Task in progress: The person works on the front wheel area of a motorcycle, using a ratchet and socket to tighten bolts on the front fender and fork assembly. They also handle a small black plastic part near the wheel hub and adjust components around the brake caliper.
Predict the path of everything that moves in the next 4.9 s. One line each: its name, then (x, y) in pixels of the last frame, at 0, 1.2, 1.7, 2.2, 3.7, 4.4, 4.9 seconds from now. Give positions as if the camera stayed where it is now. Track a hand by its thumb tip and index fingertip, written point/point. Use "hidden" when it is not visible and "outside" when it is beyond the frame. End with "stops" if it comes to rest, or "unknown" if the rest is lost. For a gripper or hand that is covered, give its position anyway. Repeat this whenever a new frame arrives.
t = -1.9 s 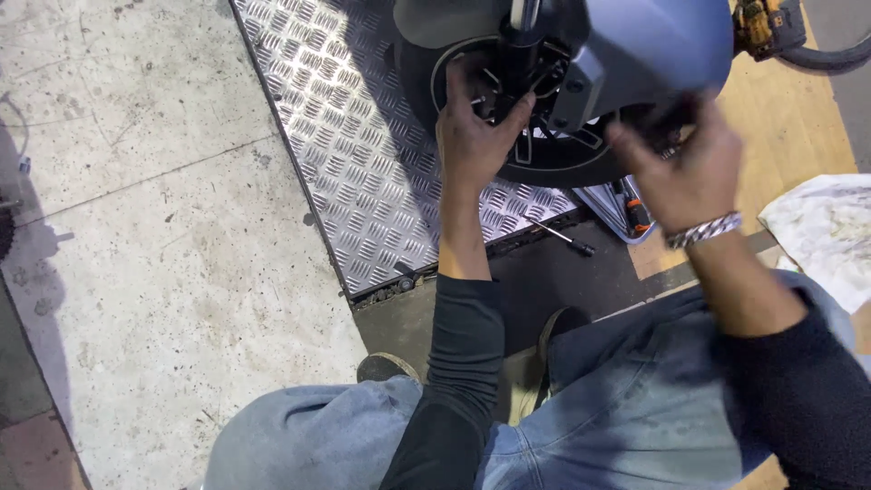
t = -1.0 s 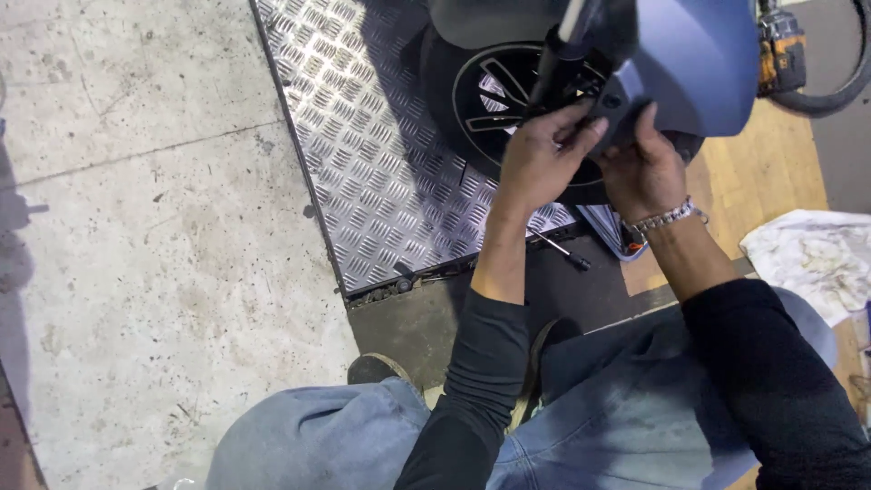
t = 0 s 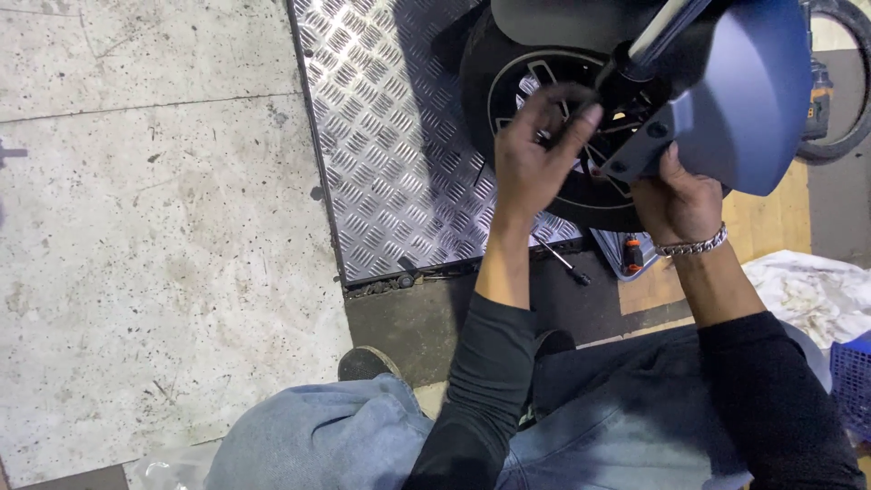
gray front fender: (742, 102) (742, 97) (743, 102) (720, 109) (734, 104) (672, 113) (709, 99)
black front wheel with tire: (574, 122) (574, 122) (574, 122) (574, 122) (591, 127) (625, 160) (707, 155)
left hand: (592, 123)/(585, 99) (668, 143)/(662, 123) (609, 110)/(591, 68) (591, 104)/(582, 77) (628, 138)/(587, 95) (562, 94)/(531, 83) (628, 129)/(629, 140)
right hand: (664, 147)/(658, 108) (661, 138)/(658, 121) (668, 151)/(670, 121) (623, 158)/(637, 134) outside/(811, 135) (729, 183)/(673, 203) (718, 211)/(675, 202)

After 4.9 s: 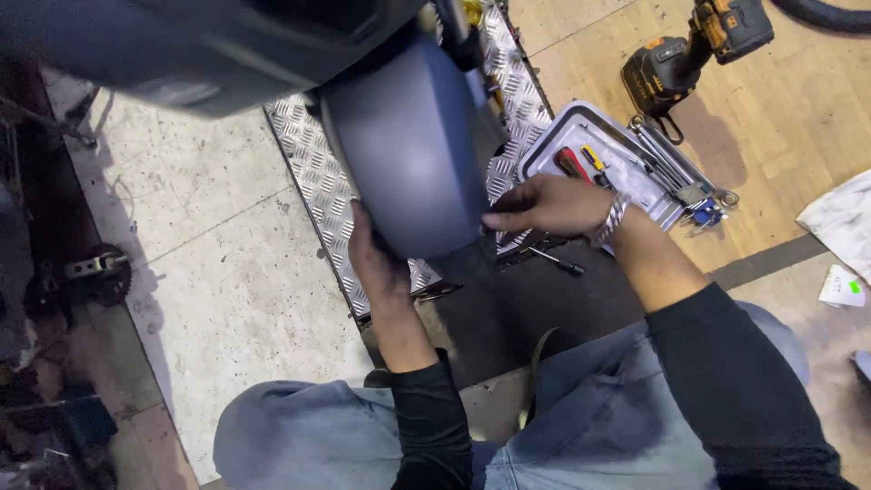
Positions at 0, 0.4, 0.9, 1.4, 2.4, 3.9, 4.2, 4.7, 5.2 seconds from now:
gray front fender: (406, 150) (412, 153) (419, 145) (423, 142) (416, 150) (470, 129) (458, 131) (462, 129) (454, 132)
black front wheel with tire: (429, 191) (441, 151) stops
silver bolt: hidden hidden hidden hidden hidden hidden (391, 235) (376, 231) (336, 188)
left hand: (351, 196)/(382, 194) (365, 206)/(371, 184) (368, 206)/(374, 185) (366, 205)/(377, 183) (366, 209)/(376, 183) (390, 240)/(386, 231) (391, 241)/(391, 233) (380, 231)/(372, 225) (341, 194)/(327, 183)
right hand: (486, 225)/(490, 215) (529, 79)/(523, 70) (505, 71)/(514, 92) (508, 69)/(516, 93) (513, 94)/(516, 121) (417, 187)/(427, 184) (418, 180)/(429, 185) (423, 185)/(436, 177) (412, 180)/(420, 161)

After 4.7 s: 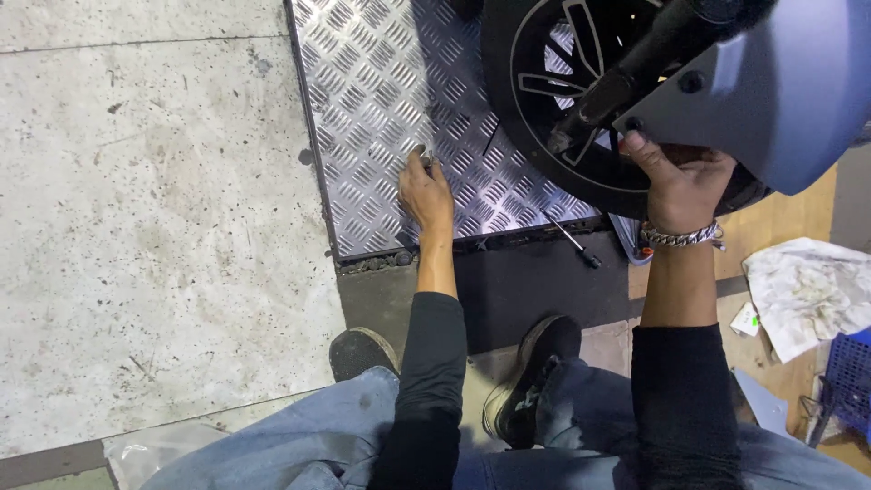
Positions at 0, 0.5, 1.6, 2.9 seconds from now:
gray front fender: (787, 88) (819, 90) (817, 80) (708, 100)
silver bolt: (426, 159) (674, 98) (705, 96) (544, 119)
left hand: (434, 161)/(422, 149) (665, 111)/(664, 82) (694, 115)/(696, 101) (540, 132)/(532, 120)
right hand: (626, 135)/(655, 131) (653, 125)/(684, 104) (663, 125)/(722, 88) (656, 131)/(683, 116)

